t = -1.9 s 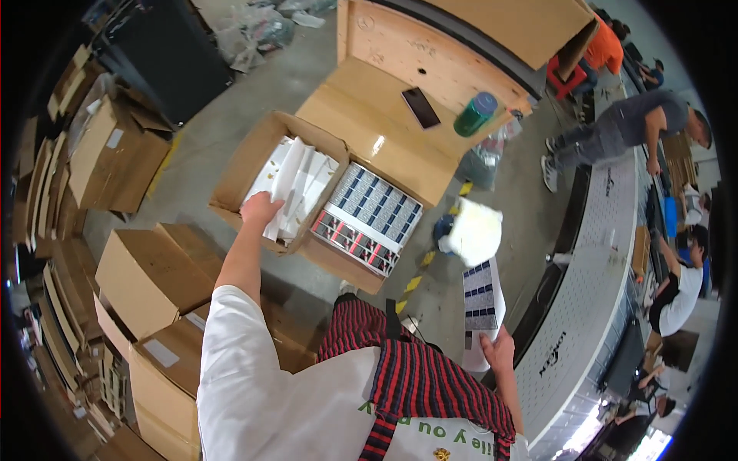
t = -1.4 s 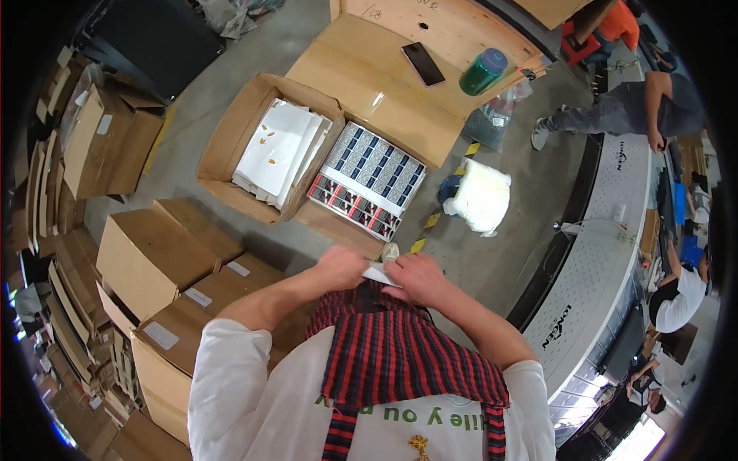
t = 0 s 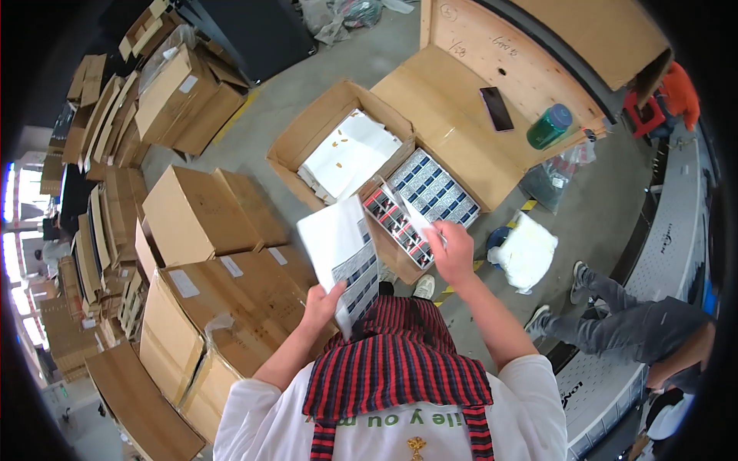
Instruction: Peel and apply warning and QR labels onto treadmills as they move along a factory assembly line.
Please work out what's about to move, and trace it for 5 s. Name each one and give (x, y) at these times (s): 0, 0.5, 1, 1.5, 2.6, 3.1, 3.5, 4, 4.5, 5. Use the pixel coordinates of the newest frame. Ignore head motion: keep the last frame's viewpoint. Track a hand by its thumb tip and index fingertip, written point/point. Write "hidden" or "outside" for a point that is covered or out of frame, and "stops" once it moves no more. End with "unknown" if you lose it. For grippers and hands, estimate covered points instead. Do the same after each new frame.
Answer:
sheet of blue QR labels: (345, 256) (515, 270) (565, 432) outside outside outside outside outside outside outside
strip of red and black warning labels: (413, 216) (516, 294) (519, 417) outside outside outside outside outside outside outside
left hand: (343, 283)/(347, 283) (486, 280)/(488, 287) (529, 424)/(535, 418) outside outside outside outside outside outside outside
right hand: (429, 233)/(431, 229) (443, 358)/(447, 353) (511, 457)/(514, 453) outside outside outside outside outside outside outside

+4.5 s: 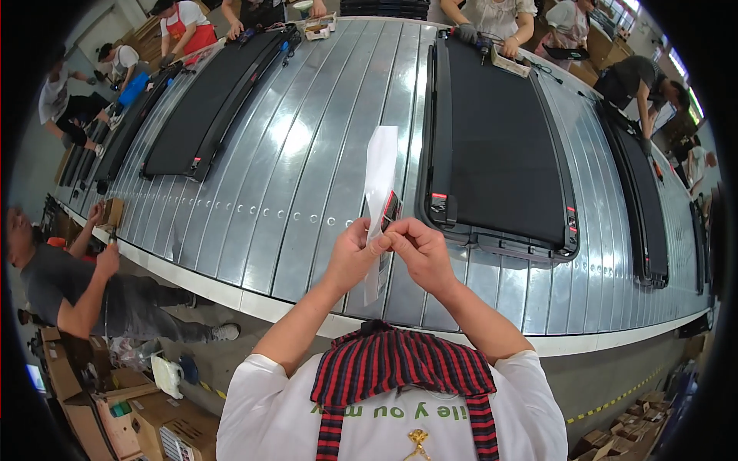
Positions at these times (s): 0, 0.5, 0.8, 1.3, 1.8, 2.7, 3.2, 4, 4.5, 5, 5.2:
sheet of blue QR labels: (378, 207) (364, 209) (369, 216) (382, 231) (408, 287) (397, 291) stops
strip of red and black warning labels: (390, 219) (371, 236) (364, 236) (385, 263) (408, 314) (374, 269) (378, 262) stops
red and black warning label: hidden (376, 213) (329, 255) (357, 305) (525, 209) (438, 181) stops
left hand: (390, 239)/(385, 229) (360, 220)/(366, 222) (365, 240)/(366, 234) (369, 273)/(369, 266) (386, 307)/(369, 304) (386, 240)/(381, 232) (389, 228)/(389, 221) (411, 214)/(415, 205) (418, 209)/(428, 199) (412, 209)/(421, 200) (410, 208)/(419, 200)
right hand: (391, 236)/(387, 238) (411, 218)/(410, 217) (363, 270)/(363, 259) (378, 301)/(378, 295) (520, 214)/(520, 217) (442, 189)/(444, 192) stops

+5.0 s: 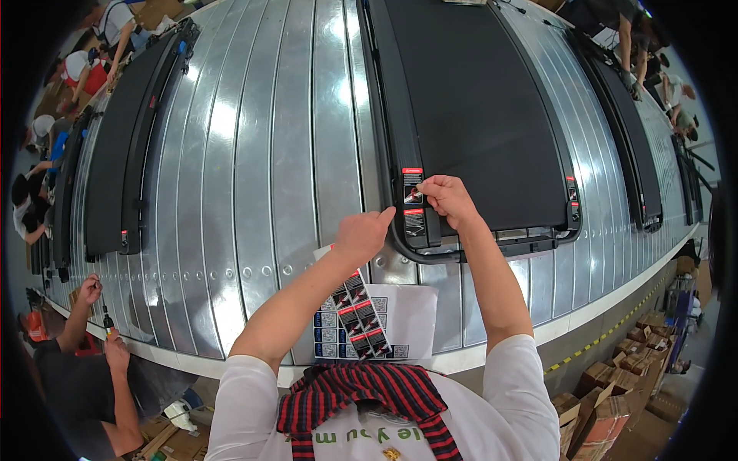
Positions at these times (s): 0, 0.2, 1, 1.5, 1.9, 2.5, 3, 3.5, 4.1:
sheet of blue QR labels: (389, 322) (389, 322) (389, 322) (389, 322) (389, 322) (389, 322) (389, 322) (389, 322) (356, 308)
red and black warning label: (413, 186) (410, 190) (410, 187) (410, 187) (410, 187) (408, 192) (412, 208) (417, 224) (417, 224)
left hand: (381, 226)/(390, 211) (378, 226)/(388, 212) (388, 227)/(400, 209) (383, 229)/(395, 210) (387, 224)/(400, 207) (383, 240)/(394, 223) (312, 362)/(318, 353) (288, 388)/(296, 378) (293, 408)/(300, 402)
right hand: (420, 187)/(421, 192) (418, 189)/(419, 194) (416, 187)/(420, 192) (417, 187)/(419, 192) (415, 187)/(417, 192) (413, 191)/(423, 174) (402, 190)/(405, 168) (364, 278)/(366, 251) (359, 328)/(364, 304)

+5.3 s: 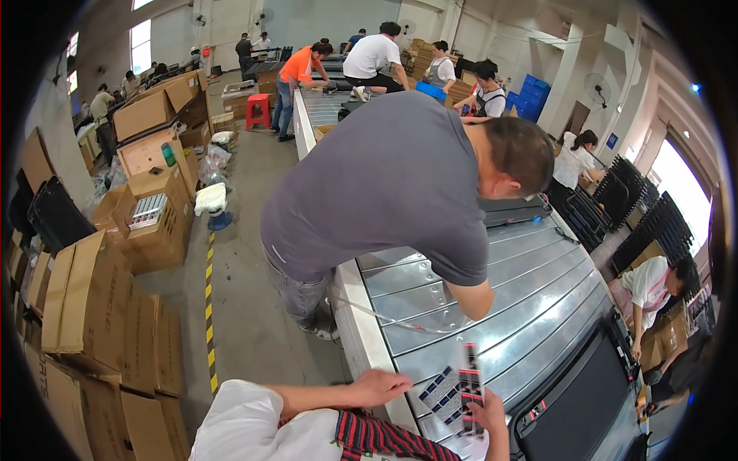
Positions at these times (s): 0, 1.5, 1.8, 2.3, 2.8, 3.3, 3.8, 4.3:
sheet of blue QR labels: (449, 399) (410, 310) (361, 302) (391, 378) (359, 351) (360, 311) (412, 251) (401, 252)
strip of red and black warning labels: (470, 390) (379, 309) (377, 308) (348, 353) (352, 312) (386, 265) (445, 269) (407, 248)
left hand: (409, 391)/(407, 384) (372, 324)/(378, 328) (373, 328)/(377, 330) (365, 361)/(363, 353) (344, 320)/(341, 322) (347, 275)/(355, 284) (383, 256)/(387, 256) (395, 236)/(399, 244)
right hand: (472, 406)/(475, 397) (429, 353)/(432, 343) (385, 335)/(391, 324) (360, 355)/(360, 332) (372, 315)/(375, 311) (406, 273)/(399, 278) (456, 289)/(449, 281) (417, 274)/(417, 278)

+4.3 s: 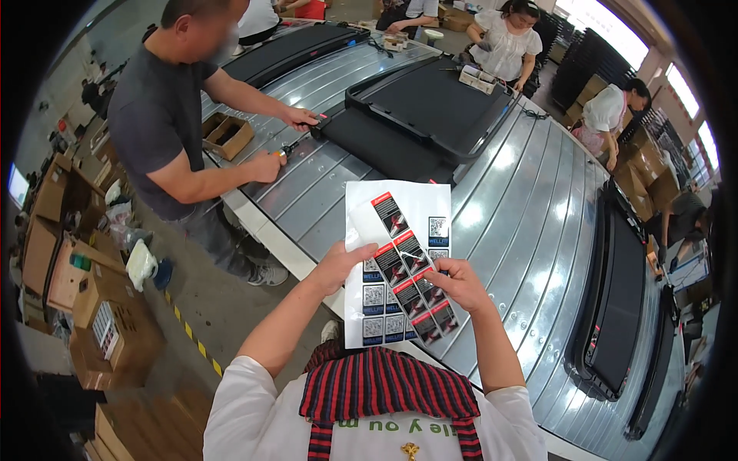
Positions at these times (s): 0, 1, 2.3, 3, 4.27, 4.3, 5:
sheet of blue QR labels: (394, 265) (412, 229) (387, 192) (385, 193) (382, 205) (384, 206) (376, 209)
strip of red and black warning labels: (409, 271) (412, 273) (371, 231) (361, 231) (350, 252) (351, 252) (337, 203)
left hand: (374, 245)/(381, 244) (411, 232)/(414, 241) (387, 197)/(387, 210) (376, 186)/(382, 205) (378, 203)/(377, 211) (379, 203)/(378, 211) (355, 179)/(357, 183)
right hand: (428, 277)/(429, 281) (432, 246)/(447, 235) (394, 207)/(397, 202) (396, 199)/(396, 202) (361, 221)/(362, 214) (360, 224)/(361, 217) (387, 221)/(401, 213)

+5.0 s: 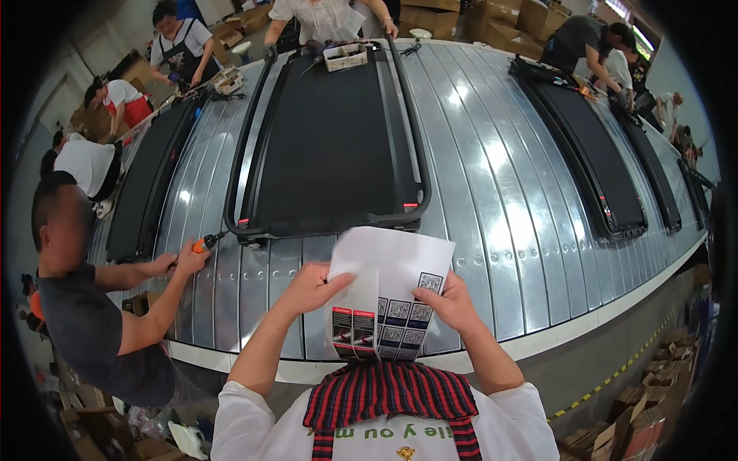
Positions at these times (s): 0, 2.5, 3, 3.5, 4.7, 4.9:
sheet of blue QR labels: (394, 290) (324, 320) (334, 328) (365, 306) (393, 254) (398, 253)
strip of red and black warning labels: (355, 317) (337, 359) (339, 366) (320, 341) (354, 257) (358, 258)
left hand: (351, 282)/(350, 278) (319, 334)/(315, 331) (329, 337)/(320, 337) (339, 303)/(341, 296) (386, 221)/(394, 211) (386, 221)/(397, 209)

